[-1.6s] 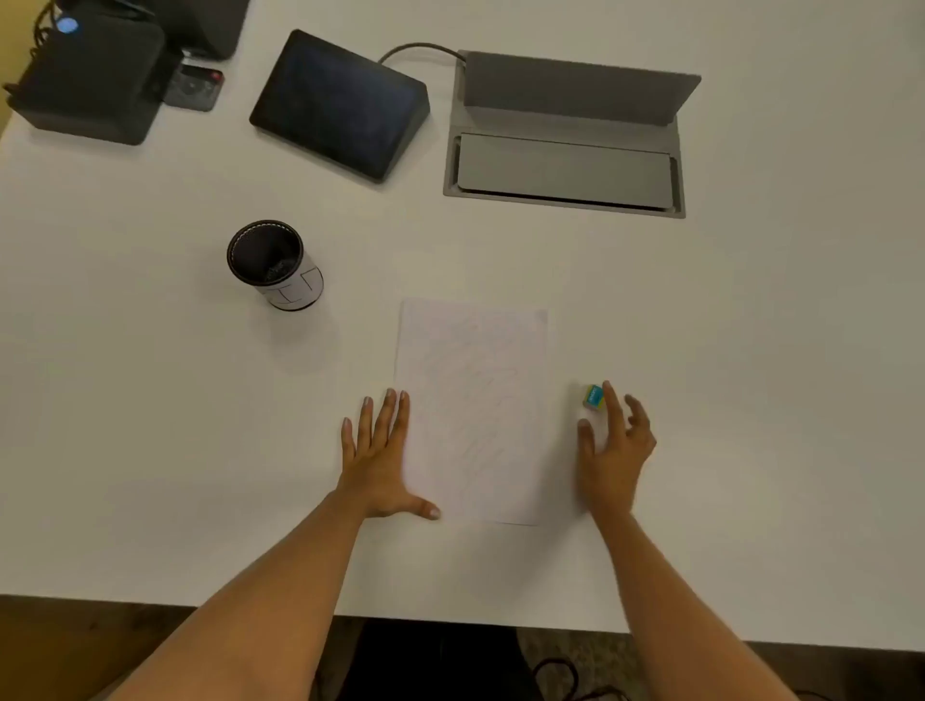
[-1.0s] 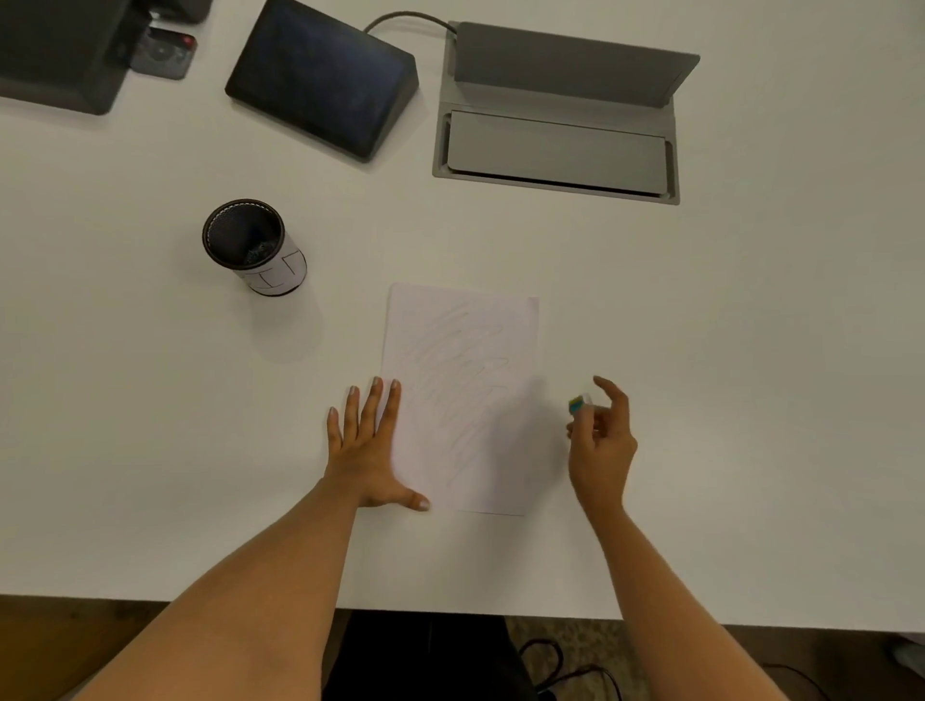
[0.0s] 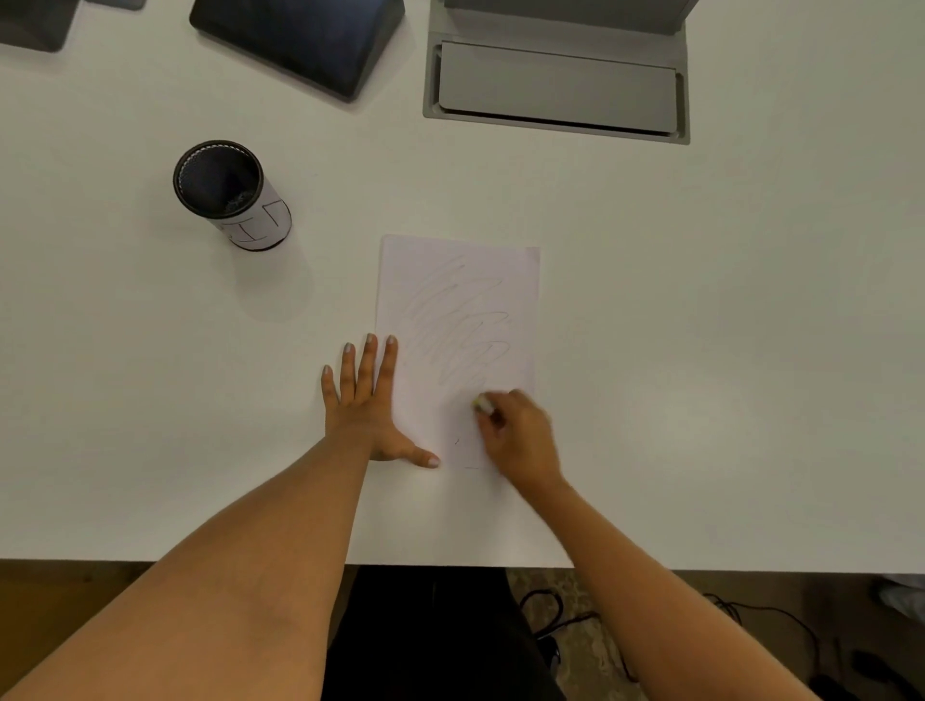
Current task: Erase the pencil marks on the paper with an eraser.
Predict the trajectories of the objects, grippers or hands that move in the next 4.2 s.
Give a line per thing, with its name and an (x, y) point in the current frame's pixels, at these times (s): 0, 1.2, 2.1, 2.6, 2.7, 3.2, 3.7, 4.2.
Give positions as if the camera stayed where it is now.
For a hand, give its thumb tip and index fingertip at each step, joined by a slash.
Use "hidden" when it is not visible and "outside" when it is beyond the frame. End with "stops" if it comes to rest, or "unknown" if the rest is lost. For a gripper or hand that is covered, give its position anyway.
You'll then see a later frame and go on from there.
small white eraser with colorful sleeve: (486, 405) (452, 436) (455, 414) (493, 377) (491, 377) (484, 371) (451, 406) (436, 423)
right hand: (480, 411)/(480, 403) (449, 448)/(449, 439) (464, 408)/(466, 409) (485, 388)/(488, 389) (487, 388)/(488, 381) (484, 375)/(485, 378) (449, 420)/(449, 420) (436, 432)/(438, 428)

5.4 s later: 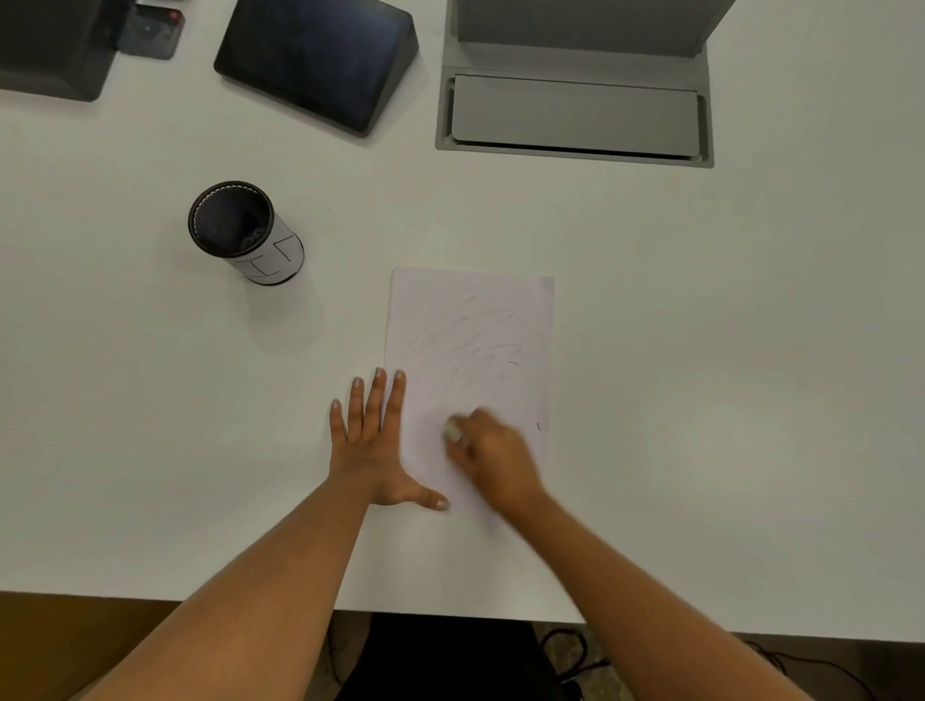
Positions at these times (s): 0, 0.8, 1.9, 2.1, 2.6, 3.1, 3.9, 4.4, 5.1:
small white eraser with colorful sleeve: (452, 431) (475, 410) (495, 399) (515, 386) (433, 446) (430, 447) (446, 444) (454, 420) (527, 336)
right hand: (452, 442)/(455, 442) (475, 416)/(478, 418) (497, 401)/(504, 412) (489, 410)/(492, 415) (435, 454)/(438, 451) (439, 432)/(447, 437) (456, 443)/(458, 441) (455, 425)/(459, 425) (512, 351)/(515, 365)

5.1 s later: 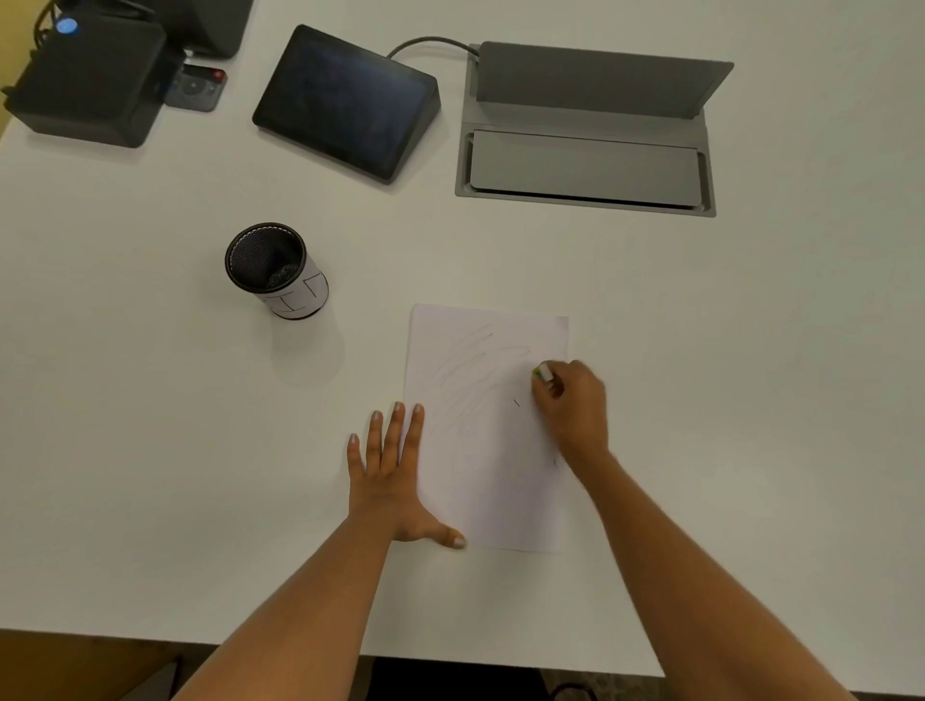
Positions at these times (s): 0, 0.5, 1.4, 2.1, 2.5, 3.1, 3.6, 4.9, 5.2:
small white eraser with colorful sleeve: (543, 373) (513, 391) (509, 390) (546, 406) (530, 411) (506, 405) (476, 433) (454, 438) (486, 393)
white sheet of paper: (484, 425) (484, 425) (484, 425) (489, 456) stops
left hand: (470, 542)/(410, 404) (469, 543)/(409, 405) (468, 541)/(410, 404) (469, 571)/(413, 434) (453, 544)/(404, 402) stops
right hand: (528, 387)/(532, 401) (507, 399)/(509, 405) (486, 417)/(487, 416) (544, 409)/(543, 399) (523, 419)/(529, 403) (507, 412)/(509, 410) (460, 459)/(463, 458) (452, 446)/(454, 449) (485, 401)/(487, 407)

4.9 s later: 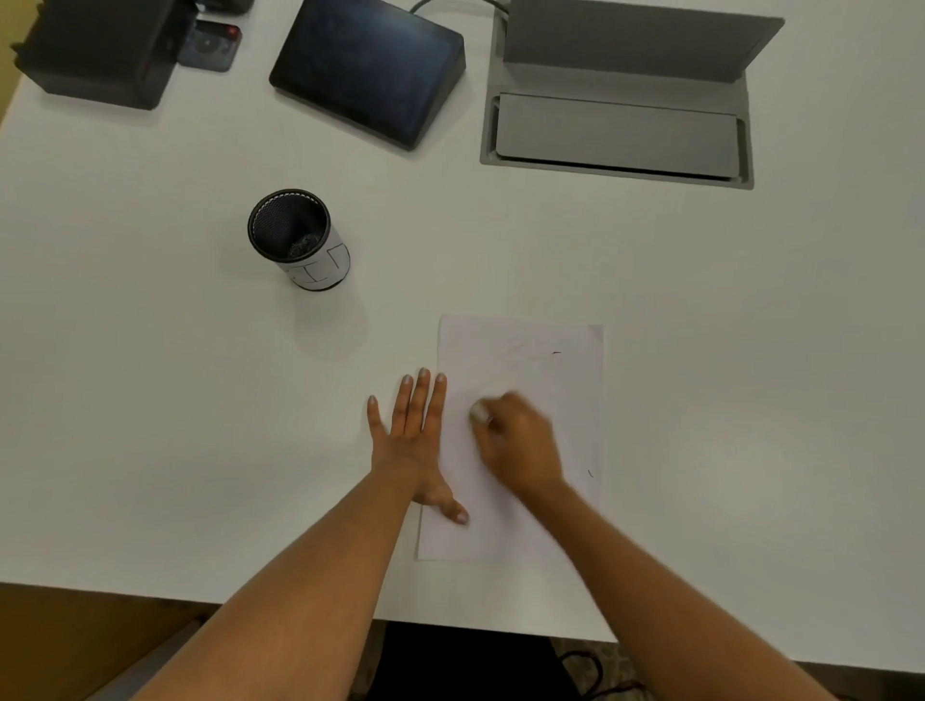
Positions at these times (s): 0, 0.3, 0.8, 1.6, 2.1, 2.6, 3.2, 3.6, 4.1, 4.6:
small white eraser with colorful sleeve: (480, 413) (512, 369) (541, 363) (535, 380) (517, 407) (577, 382) (609, 381) (509, 358) (490, 347) (470, 345)
right hand: (478, 421)/(479, 424) (511, 377)/(513, 383) (543, 365)/(544, 367) (533, 386)/(536, 397) (528, 401)/(532, 412) (566, 391)/(570, 402) (606, 386)/(609, 390) (505, 365)/(510, 375) (485, 357)/(490, 363) (472, 348)/(475, 353)

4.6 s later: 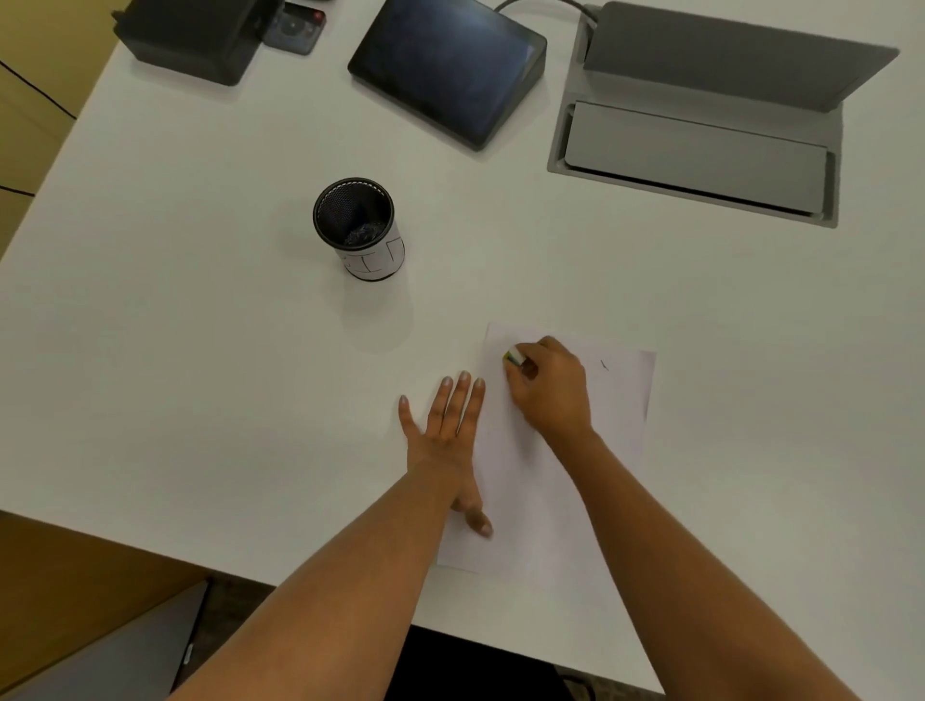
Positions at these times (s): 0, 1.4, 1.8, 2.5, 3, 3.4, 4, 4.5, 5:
small white eraser with colorful sleeve: (515, 356) (549, 357) (588, 422) (559, 357) (574, 346) (562, 369) (586, 350) (583, 353) (583, 396)
left hand: (489, 530)/(472, 382) (492, 533)/(475, 382) (541, 516)/(510, 367) (534, 502)/(504, 355) stops
right hand: (517, 358)/(518, 364) (552, 360)/(552, 373) (582, 431)/(585, 419) (558, 362)/(559, 366) (575, 348)/(573, 345) (561, 376)/(559, 376) (590, 351)/(587, 352) (576, 359)/(577, 370) (572, 400)/(576, 409)

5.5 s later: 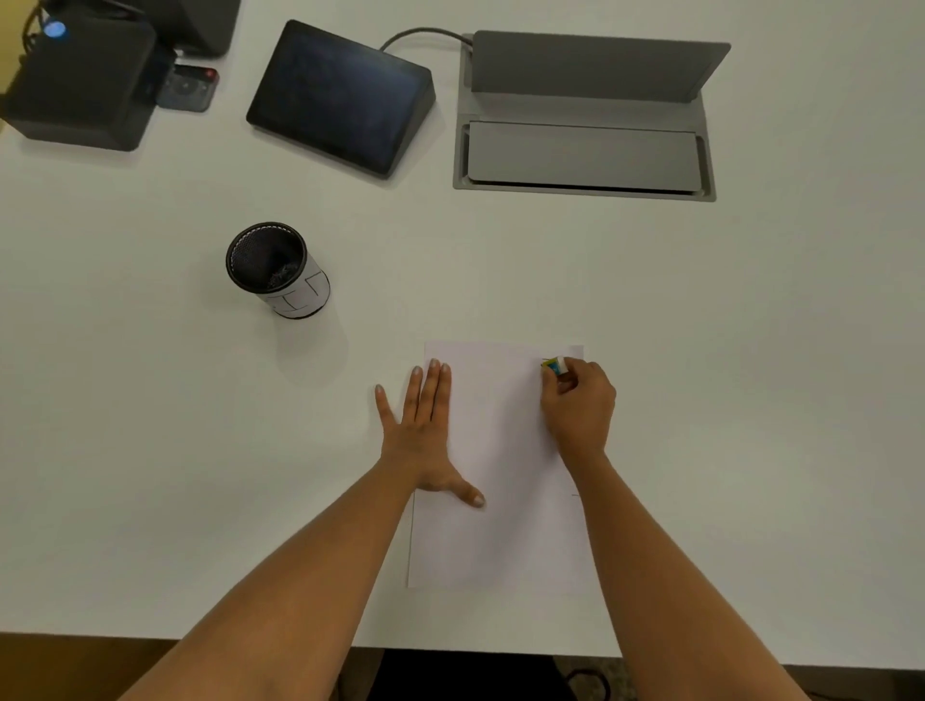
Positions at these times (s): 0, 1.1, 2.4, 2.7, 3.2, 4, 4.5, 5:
small white eraser with colorful sleeve: (556, 366) (473, 359) (450, 409) (529, 353) (491, 529) (583, 458) (506, 430) (552, 424)
left hand: (490, 504)/(438, 369) (469, 514)/(423, 388) (470, 519)/(425, 389) (470, 522)/(429, 388) (481, 582)/(451, 438) (481, 580)/(451, 435) stops
right hand: (548, 370)/(555, 376) (469, 369)/(478, 381) (467, 398)/(466, 399) (522, 365)/(523, 363) (487, 546)/(488, 530) (579, 469)/(585, 487) (512, 435)/(521, 454) (547, 441)/(557, 460)

